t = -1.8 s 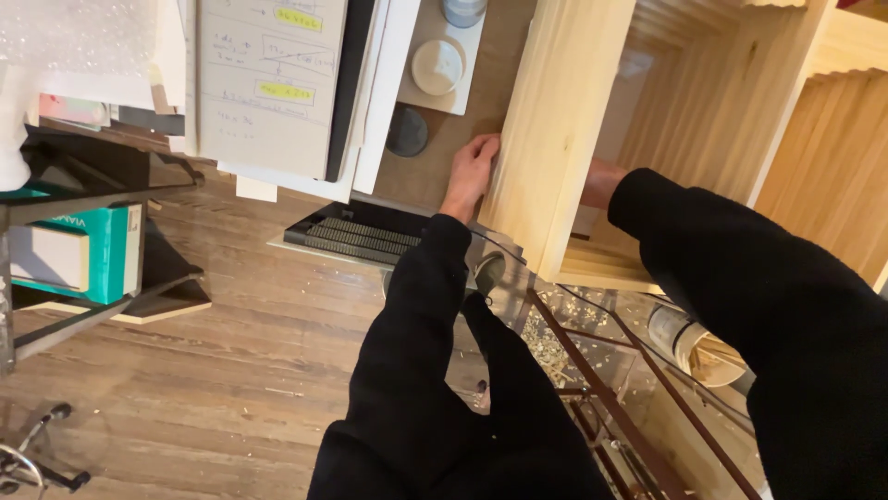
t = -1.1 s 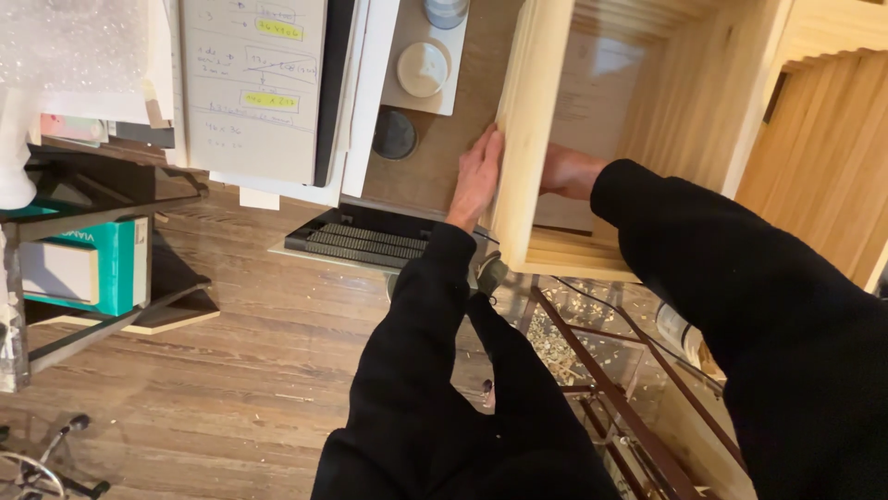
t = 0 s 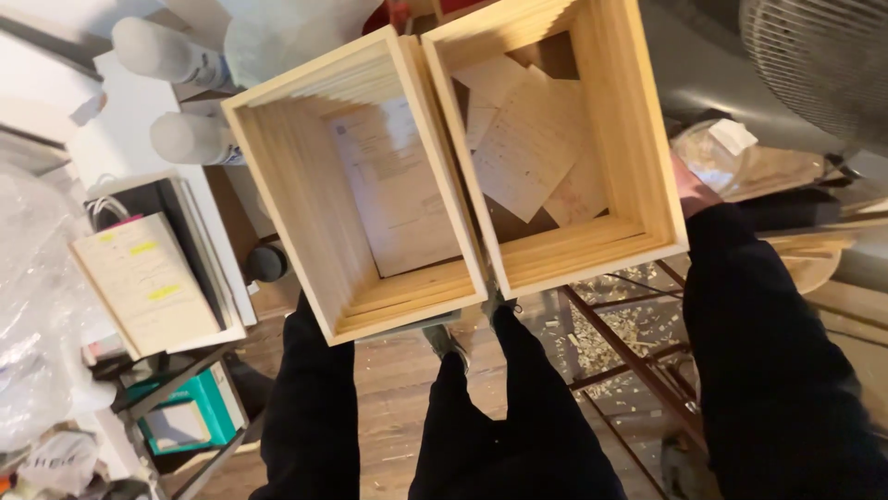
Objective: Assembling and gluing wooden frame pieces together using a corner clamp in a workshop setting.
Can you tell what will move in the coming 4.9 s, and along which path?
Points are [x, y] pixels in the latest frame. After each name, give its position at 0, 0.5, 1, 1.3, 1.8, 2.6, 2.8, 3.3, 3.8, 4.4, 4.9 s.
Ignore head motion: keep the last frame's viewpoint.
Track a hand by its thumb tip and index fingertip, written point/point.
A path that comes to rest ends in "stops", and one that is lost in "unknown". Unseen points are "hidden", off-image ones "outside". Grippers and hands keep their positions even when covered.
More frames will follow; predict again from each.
stack of wooden frames with clear pane: [364, 187] [379, 177] [388, 174] [387, 166] [401, 177] hidden hidden hidden hidden hidden hidden
stack of wooden frames: [558, 139] [568, 127] [573, 125] [561, 121] [568, 173] hidden hidden hidden hidden hidden hidden
left hand: [362, 202]/[376, 203] [320, 210]/[338, 200] [283, 162]/[320, 144] [276, 162]/[314, 144] [386, 379]/[398, 362] outside outside outside outside outside outside
right hand: [674, 131]/[647, 134] [682, 124]/[657, 119] [686, 72]/[633, 90] [678, 64]/[620, 82] [680, 444]/[633, 428] outside outside outside outside outside outside

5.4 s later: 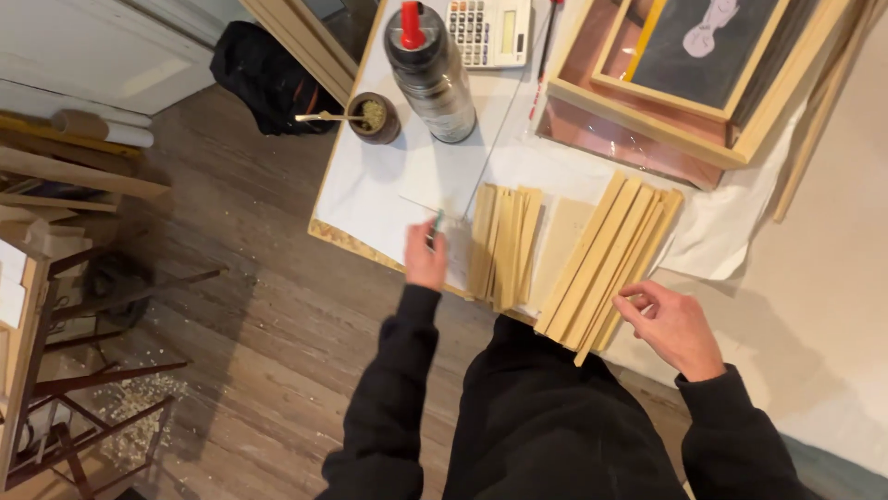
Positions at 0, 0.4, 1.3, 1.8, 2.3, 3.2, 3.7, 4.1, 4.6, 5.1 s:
long wooden frame strip: hidden hidden [594, 232] [622, 236] [769, 331] [779, 332] [769, 342] [779, 331] stops
long wooden frame strip: hidden hidden [606, 236] [635, 243] [765, 338] [762, 332] [763, 341] [776, 333] stops
short wooden frame strip: hidden hidden hidden hidden hidden [501, 222] [667, 269] [737, 292] [746, 319] [746, 319]
short wooden frame strip: hidden hidden hidden hidden hidden [508, 224] [670, 274] [742, 295] [751, 322] [751, 322]
left hand: [447, 234]/[445, 217] [459, 231]/[452, 211] [585, 280]/[581, 237] [615, 289]/[595, 240] [528, 264]/[514, 250] [510, 245]/[494, 226] [658, 294]/[652, 262] [726, 310]/[726, 288] outside outside
right hand: [613, 300]/[621, 299] [611, 287]/[644, 285] [626, 300]/[634, 299] [646, 299]/[637, 281] [753, 329]/[754, 324] [736, 337]/[791, 326] [742, 351]/[783, 343] [875, 432]/outside outside outside

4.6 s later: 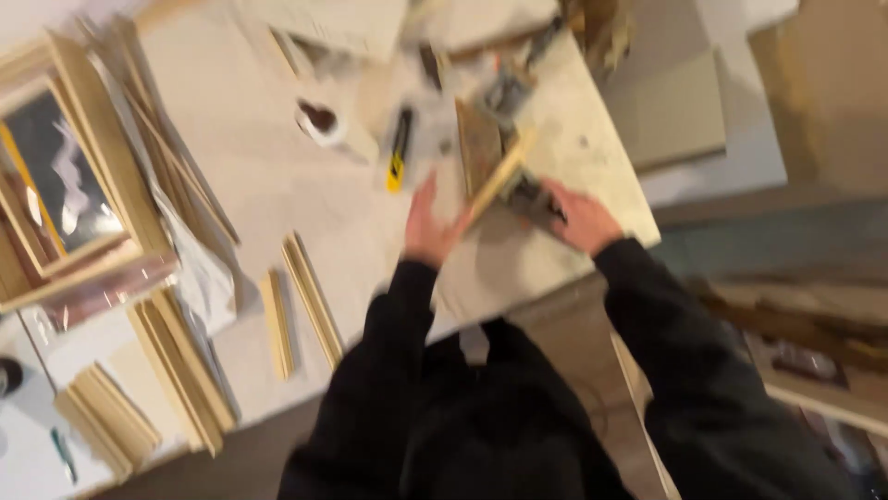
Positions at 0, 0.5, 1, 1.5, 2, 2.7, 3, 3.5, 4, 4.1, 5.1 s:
metal corner clamp: [516, 160] [475, 140] [464, 135] stops
pale wooden block: [497, 181] [467, 140] [432, 132] stops
mottled brown triangular block: [480, 142] [446, 103] [444, 80] stops
left hand: [468, 216]/[431, 178] [439, 145]/[422, 104] [425, 237]/[396, 206] [527, 296]/[494, 269] [624, 272]/[610, 230] [652, 250]/[658, 207] [586, 144]/[566, 104] [646, 193]/[638, 155] [626, 162]/[609, 127] [662, 166]/[647, 148] outside/[447, 493]
right hand: [551, 230]/[550, 183] [479, 207]/[491, 176] [618, 249]/[613, 242] [683, 327]/[673, 318] [735, 360]/[726, 348] [764, 382]/[756, 368] [768, 389]/[761, 376] [772, 397]/[765, 385] [779, 381]/[772, 365] [784, 377]/[780, 363] [435, 388]/[409, 366]

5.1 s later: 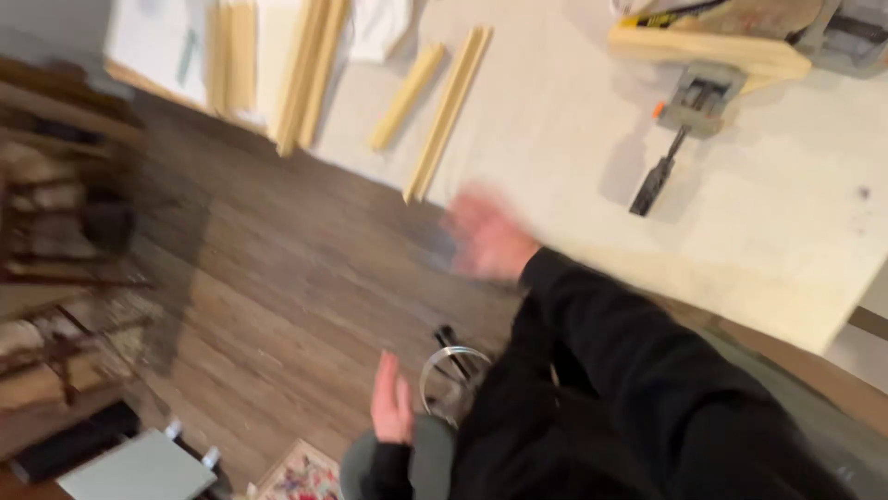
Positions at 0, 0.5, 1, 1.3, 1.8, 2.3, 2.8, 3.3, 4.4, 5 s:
metal corner clamp: [721, 86] [721, 86] [762, 95] [744, 195] [760, 215] [774, 216] [765, 200] stops
pale wooden block: [708, 53] [708, 53] [698, 81] [692, 178] [713, 209] [574, 172] [542, 131] [542, 131] [542, 131] [557, 135]
mottled brown triangular block: [756, 14] [756, 14] [778, 43] [757, 147] [763, 176] stops
left hand: [406, 375]/[394, 350] [611, 169]/[604, 157] [711, 106]/[731, 32] [695, 198]/[718, 129] [643, 214]/[655, 184] [522, 200]/[519, 181] [588, 215]/[599, 178] [622, 258]/[628, 210] [581, 210]/[583, 186] [523, 169]/[526, 133]
right hand: [465, 270]/[463, 234] [752, 161]/[790, 118] [857, 114]/outside [844, 204]/outside [876, 235]/outside outside [656, 296]/[654, 280] [729, 339]/[723, 325] outside outside

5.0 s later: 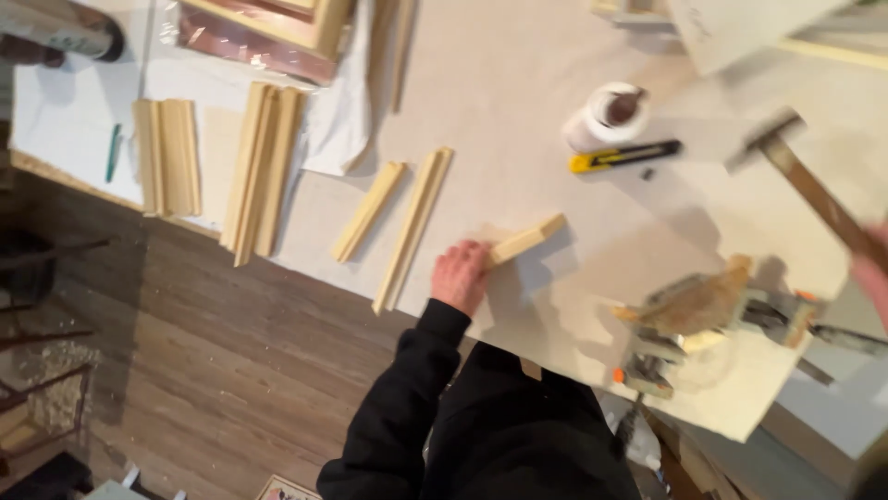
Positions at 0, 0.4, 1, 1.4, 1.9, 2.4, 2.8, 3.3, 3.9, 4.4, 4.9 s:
metal corner clamp: [687, 336] [687, 336] [687, 336] [687, 336] [693, 335] [682, 316] [669, 308] [695, 312] stops
pale wooden block: [516, 246] [502, 252] [508, 276] [521, 236] [509, 238] stops
mottled brown triangular block: [697, 301] [697, 301] [697, 301] [697, 301] [710, 297] [646, 238] [632, 247] stops
hammer with wooden handle: [812, 192] [499, 146] [472, 99] stops
yellow and black utility knife: [626, 156] [626, 156] [626, 156] [626, 156] [626, 156] [626, 156] [626, 156] [608, 158] [395, 263] [299, 234] [304, 225]
left hand: [485, 274]/[487, 242] [495, 279]/[490, 251] [499, 308]/[496, 274] [498, 292]/[497, 255] [673, 311]/[674, 281] [623, 239]/[631, 218] [643, 377]/[640, 325] [559, 378]/[558, 334] [379, 300]/[387, 272] [296, 251]/[309, 260] [298, 235]/[296, 257]
right hand: [829, 263]/[838, 244] [507, 203]/[524, 159] [483, 159]/[488, 121] [759, 294]/[767, 266] [738, 342]/[763, 297] [822, 412]/[827, 405] [697, 408]/[709, 386] [619, 172]/[615, 149] [430, 304]/[394, 282] [409, 322]/[396, 308] [411, 326]/[401, 311]

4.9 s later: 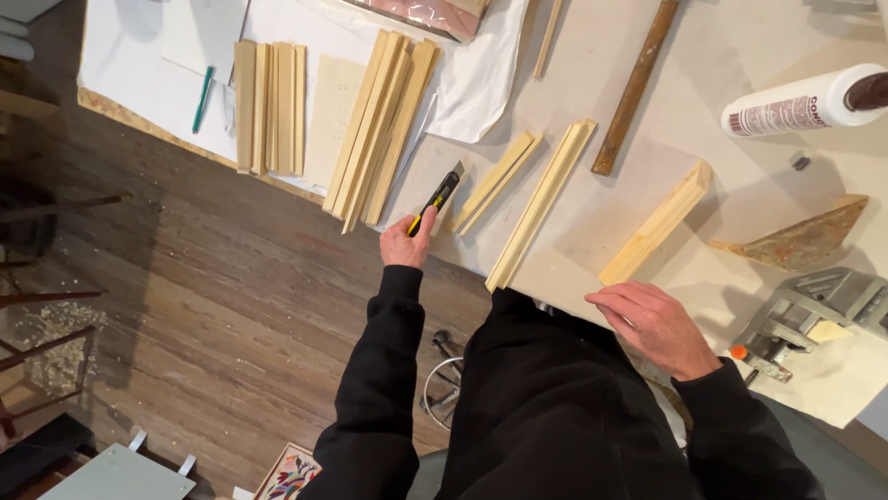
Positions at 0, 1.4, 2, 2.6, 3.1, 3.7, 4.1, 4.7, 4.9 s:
long wooden frame strip: [547, 207] [533, 206] [587, 259] [561, 274] [516, 227] [472, 195] [536, 203] [657, 245] [754, 256]
short wooden frame strip: [493, 182] [493, 182] [493, 182] [493, 182] [493, 182] [508, 153] [540, 166] [587, 182] [601, 173]
short wooden frame strip: [502, 187] [502, 187] [502, 187] [502, 187] [502, 187] [515, 165] [542, 176] [602, 197] [602, 197]
pale wooden block: [656, 225] [686, 226] [710, 326] [715, 321] stops
left hand: [432, 211]/[420, 234] [527, 247]/[517, 226] [564, 274]/[563, 251] [541, 287]/[550, 266] [509, 249]/[486, 217] [498, 188]/[484, 187] [543, 204]/[526, 202] [599, 237]/[595, 223] [582, 223]/[579, 211]
right hand: [602, 312]/[592, 297] [655, 236]/[665, 261] [668, 317]/[636, 328] [666, 300]/[642, 323] [557, 293]/[555, 277] [600, 302]/[592, 285] [593, 288]/[592, 263] [690, 293]/[686, 270] [806, 302]/[820, 273]

